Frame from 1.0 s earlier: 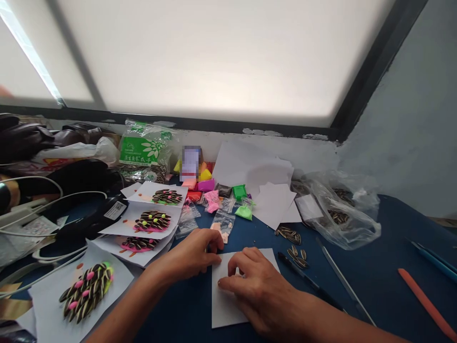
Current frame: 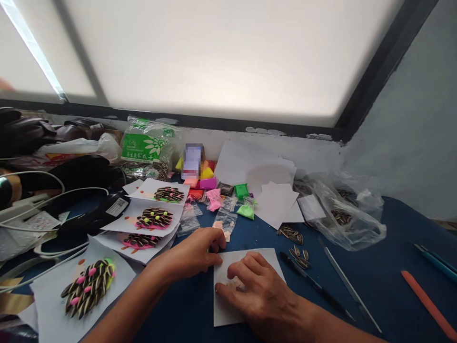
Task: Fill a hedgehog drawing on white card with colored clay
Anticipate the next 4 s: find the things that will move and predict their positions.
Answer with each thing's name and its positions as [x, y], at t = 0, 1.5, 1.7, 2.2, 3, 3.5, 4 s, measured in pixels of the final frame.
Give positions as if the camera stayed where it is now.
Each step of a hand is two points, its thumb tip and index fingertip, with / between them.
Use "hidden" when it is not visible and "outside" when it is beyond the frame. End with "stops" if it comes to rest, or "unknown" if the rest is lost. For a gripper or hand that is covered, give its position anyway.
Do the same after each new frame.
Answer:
right hand: [234, 287]/[222, 290] [233, 292]/[224, 287] [237, 288]/[222, 279] [239, 289]/[224, 284] [233, 318]/[225, 294] [234, 318]/[226, 293] [241, 304]/[232, 290]

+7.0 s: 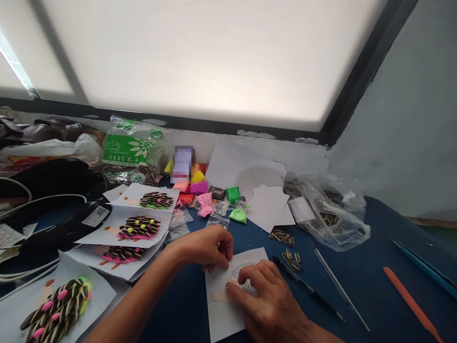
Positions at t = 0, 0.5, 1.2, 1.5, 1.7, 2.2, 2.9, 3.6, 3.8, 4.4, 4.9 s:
right hand: [248, 301]/[230, 288] [247, 293]/[231, 285] [250, 293]/[234, 287] [247, 297]/[232, 286] [242, 305]/[231, 289] [240, 299]/[230, 292] [253, 302]/[242, 307] [235, 315]/[230, 289] [236, 315]/[230, 291] [252, 295]/[234, 280] [246, 298]/[231, 286]

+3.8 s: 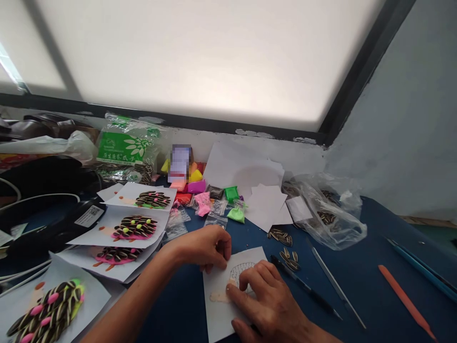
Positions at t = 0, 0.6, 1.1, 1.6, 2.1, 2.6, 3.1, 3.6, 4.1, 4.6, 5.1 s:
small clear bag of peach clay: [216, 221] [216, 221] [216, 221] [216, 221] [216, 221] [216, 221] [216, 221] [216, 221] [216, 221] [217, 231] [214, 231]
small lump of green clay: hidden hidden hidden hidden hidden hidden hidden hidden [230, 255] [210, 247] hidden
left hand: [222, 267]/[226, 262] [222, 267]/[227, 262] [223, 267]/[228, 261] [223, 267]/[227, 262] [223, 268]/[227, 262] [224, 267]/[227, 262] [223, 266]/[228, 263] [244, 235]/[235, 244] [242, 242]/[246, 230] [227, 233]/[225, 234] [208, 242]/[211, 238]
right hand: [234, 315]/[228, 290] [250, 294]/[232, 279] [244, 298]/[229, 286] [252, 303]/[232, 287] [250, 313]/[229, 307] [243, 314]/[224, 303] [256, 302]/[230, 291] [264, 277]/[248, 258] [244, 266]/[246, 267] [242, 249]/[239, 254] [237, 249]/[233, 254]

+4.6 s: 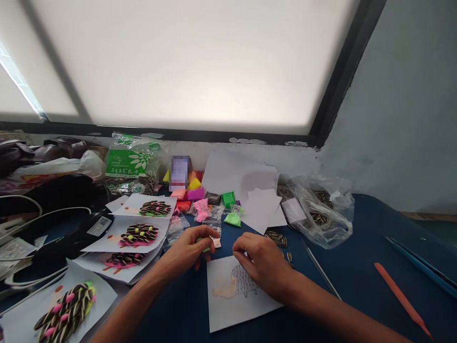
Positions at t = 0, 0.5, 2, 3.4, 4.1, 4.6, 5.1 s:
small clear bag of peach clay: [213, 234] [212, 235] [218, 231] [219, 234] [217, 234] [215, 234] [223, 245]
small lump of green clay: [206, 250] hidden [197, 239] [200, 241] [196, 242] [198, 242] hidden
left hand: [221, 236]/[221, 238] [206, 245]/[209, 242] [224, 231]/[219, 234] [227, 241]/[223, 235] [224, 242]/[218, 240] [217, 238]/[212, 237] [214, 245]/[216, 232]
right hand: [237, 251]/[234, 256] [232, 251]/[229, 256] [230, 235]/[231, 235] [227, 248]/[232, 255] [230, 243]/[237, 246] [231, 255]/[231, 257] [233, 289]/[230, 295]

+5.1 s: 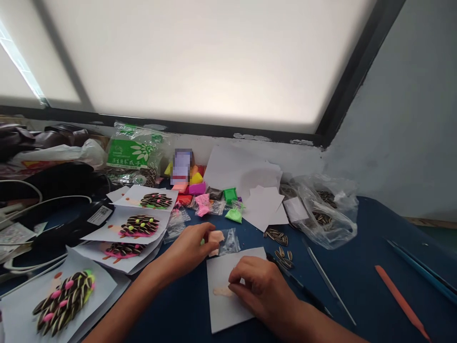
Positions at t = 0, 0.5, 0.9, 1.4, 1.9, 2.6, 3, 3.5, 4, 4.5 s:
left hand: [215, 240]/[216, 228] [213, 265]/[217, 266] [213, 269]/[220, 266] stops
right hand: [232, 284]/[230, 291] [223, 287]/[226, 297] [223, 291]/[223, 300] [234, 303]/[222, 299] [222, 319]/[219, 298] [226, 317]/[224, 303] [229, 316]/[226, 304] [230, 312]/[228, 303] [230, 317]/[222, 297] [223, 325]/[218, 296]

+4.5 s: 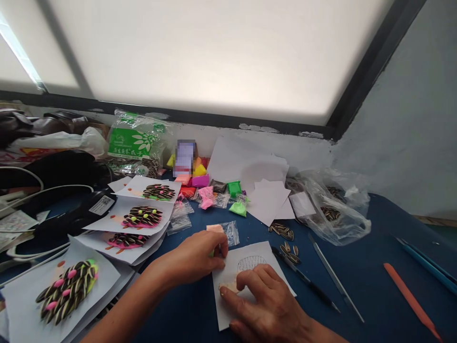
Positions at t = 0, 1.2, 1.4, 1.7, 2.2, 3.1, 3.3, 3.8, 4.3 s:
left hand: [218, 263]/[224, 260] [218, 263]/[223, 260] [218, 263]/[223, 261] [217, 263]/[223, 260] [216, 264]/[223, 262] [218, 264]/[223, 261] [219, 260]/[224, 260] [218, 260]/[236, 253] [218, 260]/[235, 252]
right hand: [228, 318]/[223, 290] [229, 330]/[221, 287] [225, 332]/[222, 289] [230, 331]/[222, 292] [232, 337]/[223, 292] [231, 315]/[226, 282] [246, 293]/[234, 290] [234, 313]/[228, 294] [245, 308]/[236, 297]

